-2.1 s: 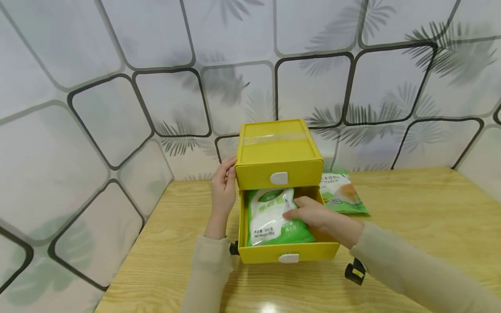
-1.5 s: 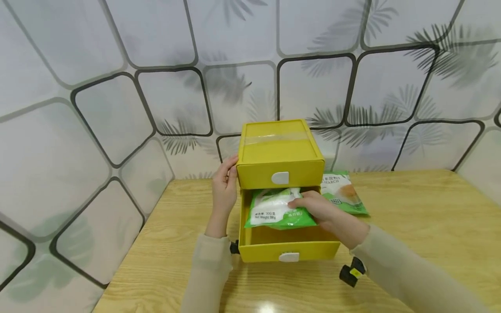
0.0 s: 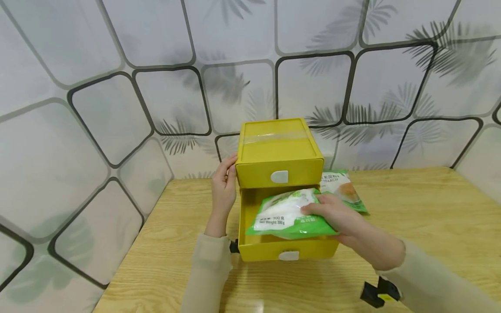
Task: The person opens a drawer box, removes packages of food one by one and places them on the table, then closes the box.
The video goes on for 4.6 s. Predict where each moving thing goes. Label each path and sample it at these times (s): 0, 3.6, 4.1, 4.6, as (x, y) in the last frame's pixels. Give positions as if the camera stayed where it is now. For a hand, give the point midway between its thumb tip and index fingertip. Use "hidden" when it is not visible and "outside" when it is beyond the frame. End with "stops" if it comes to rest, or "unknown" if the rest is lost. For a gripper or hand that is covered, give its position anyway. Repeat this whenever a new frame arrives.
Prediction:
green and white sugar bag: (291, 215) hidden (400, 223) (395, 215)

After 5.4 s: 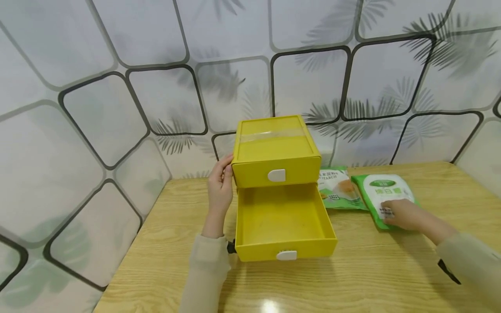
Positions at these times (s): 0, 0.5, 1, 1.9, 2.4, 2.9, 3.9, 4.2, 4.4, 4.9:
green and white sugar bag: (388, 201) (385, 196) (381, 191) (379, 186) stops
right hand: (381, 215) (379, 209) (375, 204) (373, 198) (374, 197) (369, 185) (351, 179) (344, 184) (341, 193) (323, 218)

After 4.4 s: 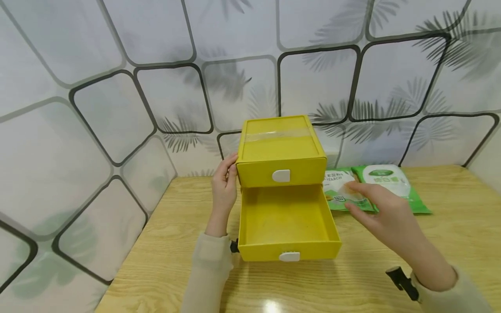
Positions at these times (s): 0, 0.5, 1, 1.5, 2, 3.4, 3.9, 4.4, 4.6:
yellow drawer with white tab handle: (288, 225) (288, 225) (288, 225) (288, 225) (287, 226) (283, 209) (282, 203) (281, 198) (282, 197)
right hand: (346, 196) (327, 221) (303, 244) (292, 257) (285, 265) (278, 226) (277, 212) (278, 205) (279, 202)

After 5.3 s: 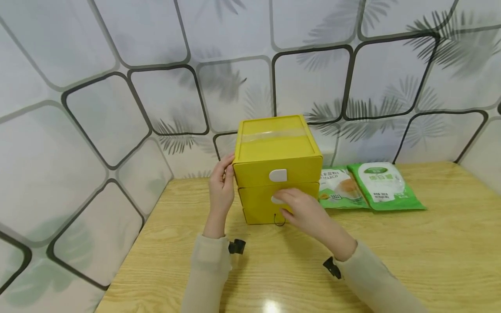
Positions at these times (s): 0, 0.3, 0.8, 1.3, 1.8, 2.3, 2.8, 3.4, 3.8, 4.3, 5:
yellow drawer with black loop handle: (280, 216) (280, 216) (280, 216) (280, 216) (280, 214) (280, 214) (281, 216) (282, 222) (283, 226) (284, 229) (285, 235)
right hand: (277, 204) (280, 213) (278, 221) (279, 225) (281, 232) (280, 235) (281, 235) (284, 244) (286, 250) (288, 253) (292, 266)

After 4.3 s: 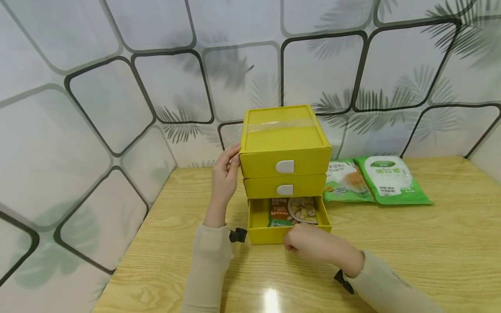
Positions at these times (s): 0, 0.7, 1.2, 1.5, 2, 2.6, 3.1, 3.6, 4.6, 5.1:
yellow drawer with black loop handle: (288, 222) (290, 228) (291, 233) stops
green and brown soup mix packet: (293, 212) (293, 212) (293, 212) (293, 212) (293, 212) (293, 212) (293, 212) (293, 212) (289, 229) (289, 229)
right hand: (291, 245) (295, 258) (299, 268) (299, 274) (298, 279) (298, 267) (302, 240) (304, 240) (301, 240) (296, 240)

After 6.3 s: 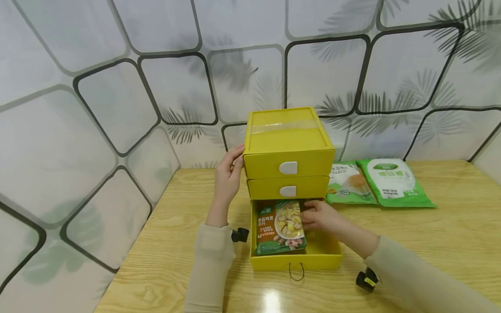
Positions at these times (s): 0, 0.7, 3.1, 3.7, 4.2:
green and brown soup mix packet: (280, 228) (281, 228) hidden hidden (367, 239)
right hand: (302, 210) (293, 217) unknown

